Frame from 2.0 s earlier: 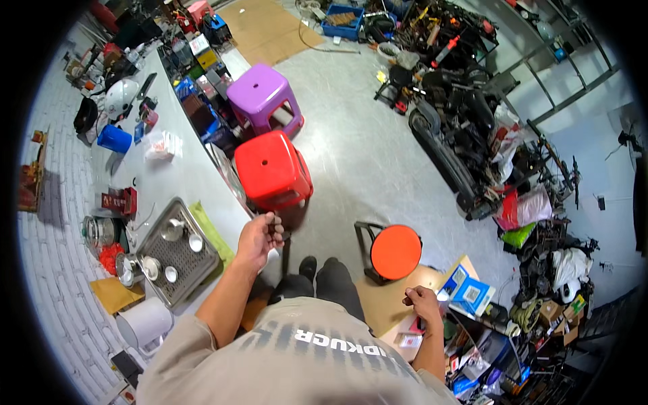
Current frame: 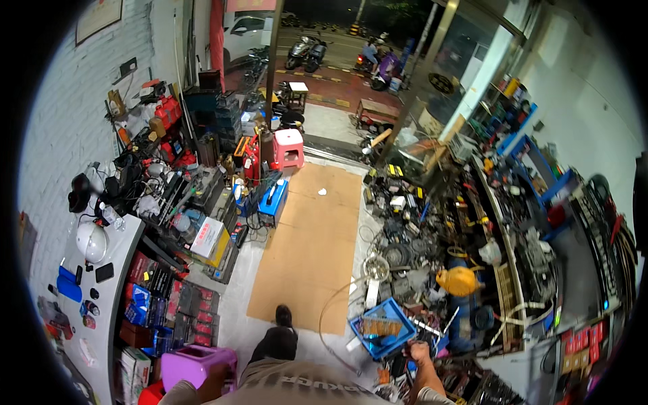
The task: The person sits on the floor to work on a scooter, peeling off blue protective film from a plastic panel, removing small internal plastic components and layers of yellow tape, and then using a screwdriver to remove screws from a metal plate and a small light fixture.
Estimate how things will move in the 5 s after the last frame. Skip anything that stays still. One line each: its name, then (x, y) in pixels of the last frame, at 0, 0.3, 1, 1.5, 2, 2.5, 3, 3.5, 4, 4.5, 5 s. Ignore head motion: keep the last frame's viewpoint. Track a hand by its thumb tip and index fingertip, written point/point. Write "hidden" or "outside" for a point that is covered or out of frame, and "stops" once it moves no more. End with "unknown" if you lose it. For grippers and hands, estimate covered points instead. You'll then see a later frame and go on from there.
dark wooden stool with white top: (297, 95) (297, 95) (297, 95) (297, 95) (297, 95) (297, 95) (297, 95) (297, 94) (312, 93) stops
round black stool: hidden (291, 119) (291, 119) (291, 119) (291, 119) (291, 119) (291, 119) (291, 119) (283, 131) hidden hidden
left hand: (226, 362)/(231, 367) (232, 304)/(235, 307) (264, 221)/(266, 226) (280, 151)/(281, 155) (293, 124)/(295, 125) (301, 118)/(305, 119) (288, 96)/(291, 98) (290, 124)/(290, 126) (278, 138)/(279, 140) (285, 132)/(287, 134) (284, 138)/(285, 139)
right hand: (410, 340)/(407, 345) (388, 295)/(388, 301) (389, 193)/(390, 199) (380, 156)/(381, 161) (384, 136)/(384, 138) (368, 94)/(369, 97) (343, 86)/(345, 89) (304, 87)/(306, 94) (319, 84)/(321, 90) (320, 84)/(323, 90) (322, 85)/(327, 86)

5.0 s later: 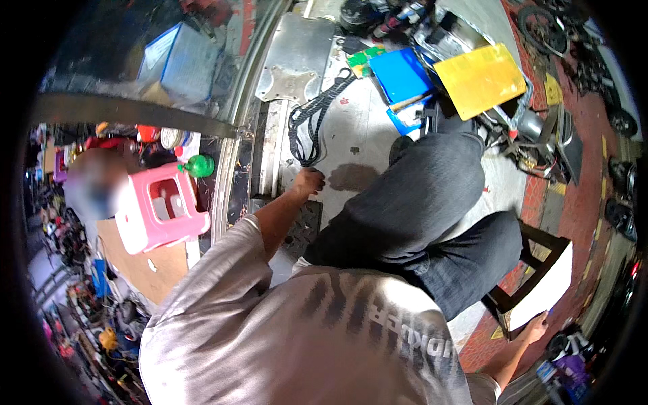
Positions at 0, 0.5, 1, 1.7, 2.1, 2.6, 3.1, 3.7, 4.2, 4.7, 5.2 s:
dark wooden stool with white top: (532, 278) (544, 282) (544, 281) (541, 285) (536, 281) (533, 278) (533, 277) (523, 278) stops
flat yellow sheet: (480, 80) (480, 80) (480, 80) (480, 80) (480, 80) (483, 82) (523, 67) (564, 266) (536, 280) (556, 273) (556, 273)
left hand: (321, 177)/(326, 179) (324, 167)/(319, 167) (333, 138)/(329, 136) (347, 116)/(345, 111) (381, 96)/(374, 96) (443, 59)/(431, 60) (490, 50)/(493, 56) (573, 243)/(566, 242) (542, 209)/(522, 194) (491, 85)/(466, 80) (446, 32)/(430, 42)
right hand: (546, 309)/(542, 320) (548, 308)/(549, 310) (545, 316)/(547, 317) (544, 319)/(543, 322) (543, 317)/(543, 321) (542, 314)/(543, 320) (542, 311)/(542, 316) (544, 340)/(539, 342) (544, 319)/(542, 324) (571, 228)/(573, 220) (439, 136)/(441, 133)

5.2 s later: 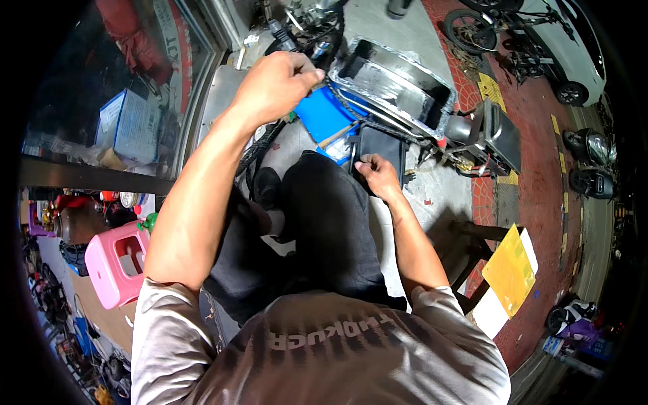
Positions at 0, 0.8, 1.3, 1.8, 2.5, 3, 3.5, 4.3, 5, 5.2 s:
blue plastic film wrap: (326, 113) (327, 98) (333, 114) (335, 122) (256, 82) (294, 66) (354, 38) stops
yellow taped box casing: (337, 137) (329, 127) (325, 122) (318, 131) (250, 98) (278, 95) (352, 106) (344, 107) (333, 100) (341, 107)
left hand: (323, 71)/(313, 84) (272, 78)/(262, 86) (268, 82)/(260, 89) (266, 85)/(261, 90) (223, 87)/(209, 67) (258, 63)/(248, 49) (314, 39)/(303, 53) (302, 40)/(291, 66) stops
right hand: (358, 164)/(362, 160) (334, 110)/(330, 115) (337, 138)/(344, 145) (346, 151)/(354, 154) (300, 89)/(300, 101) (338, 65)/(339, 84) (415, 101)/(418, 125) (524, 244)/(531, 238) (520, 295)/(516, 302) (542, 290)/(539, 292)

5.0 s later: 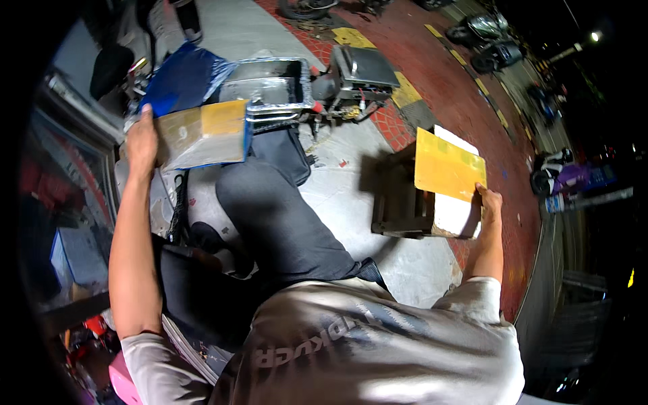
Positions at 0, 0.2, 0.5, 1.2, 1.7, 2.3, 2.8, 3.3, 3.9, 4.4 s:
flat yellow sheet: (450, 166) (449, 159) (404, 48) (148, 101) (127, 140) (170, 147) (169, 135) (169, 123) (166, 131) (175, 125)
blue plastic film wrap: (185, 80) (184, 79) (184, 79) (165, 84) (166, 89) (195, 76) (196, 100) (203, 98) stops
yellow taped box casing: (200, 136) (207, 136) (211, 132) (203, 137) (199, 139) (184, 129) (181, 115) (197, 113) (185, 113) (188, 112)
left hand: (147, 105)/(153, 126) (148, 104)/(156, 127) (153, 101)/(160, 122) (152, 100)/(162, 123) (149, 99)/(160, 125) (162, 90)/(166, 108) (172, 124)/(172, 145) (181, 122)/(200, 135) (183, 129)/(190, 139) (189, 125)/(202, 134)
right hand: (480, 182)/(481, 191) (494, 164)/(493, 168) (518, 89)/(518, 91) (290, 40)/(306, 38) (216, 98)/(222, 94) (188, 163)/(203, 141) (189, 137)/(213, 126) (194, 123)/(217, 120) (190, 130)/(206, 116) (197, 121)/(220, 119)

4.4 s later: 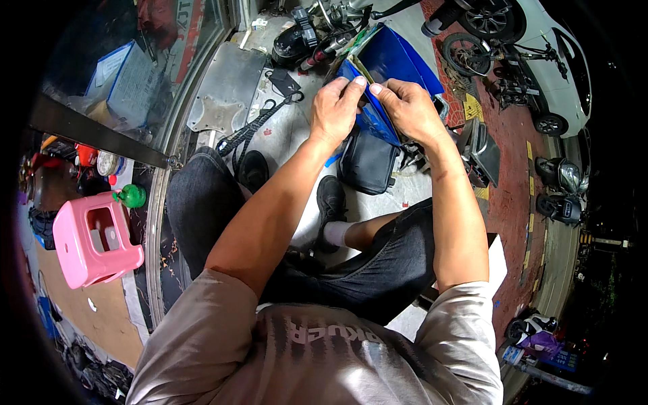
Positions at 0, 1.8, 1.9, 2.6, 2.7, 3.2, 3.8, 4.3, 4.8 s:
blue plastic film wrap: (393, 73) (396, 74) (395, 75) (387, 145) (385, 156) (331, 139) (322, 117) (322, 104) (342, 93)
yellow taped box casing: (369, 71) (362, 66) (362, 66) (353, 57) (353, 61) (353, 79) (368, 85) (406, 101) (448, 124)
left hand: (362, 82)/(357, 96) (354, 95)/(339, 96) (352, 92)/(335, 90) (351, 101)/(352, 86) (350, 103)/(354, 89) (316, 92)/(319, 80) (262, 86)/(269, 89) (264, 103)/(279, 78) (247, 93)/(267, 77)
right hand: (374, 87)/(388, 102) (390, 95)/(398, 97) (387, 97)/(396, 99) (364, 117)/(371, 118) (363, 123)/(371, 124) (342, 133)/(351, 130) (398, 90)/(401, 97) (457, 101)/(451, 100) (500, 126)/(491, 122)

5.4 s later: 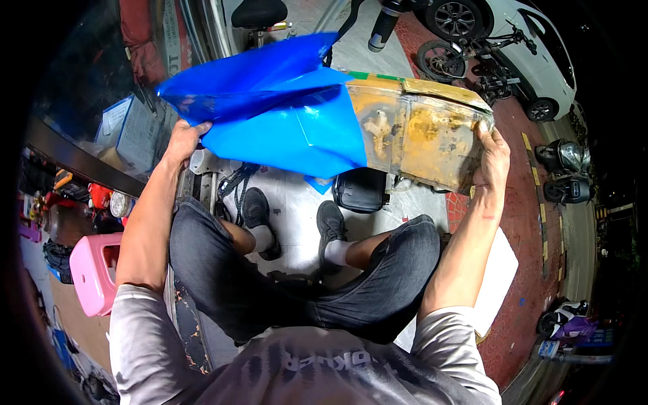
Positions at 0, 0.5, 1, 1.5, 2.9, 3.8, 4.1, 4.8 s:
blue plastic film wrap: (271, 106) (269, 95) (271, 105) (245, 105) (292, 112) (288, 98) (283, 96) (307, 56)
yellow taped box casing: (417, 132) (414, 123) (405, 114) (395, 117) (399, 158) (393, 141) (388, 138) (380, 148)
left hand: (210, 122)/(209, 117) (210, 112)/(211, 113) (150, 91)/(132, 88) (296, 134)/(291, 112) (211, 162)/(213, 154) (347, 164)/(323, 180) (307, 143)/(295, 153) (310, 131)/(298, 129)
right hand: (482, 122)/(474, 117) (478, 118)/(472, 108) (464, 107)/(458, 100) (458, 103)/(452, 99) (464, 129)/(464, 141) (462, 117)/(459, 131) (461, 117)/(458, 131) (443, 129)/(442, 147)

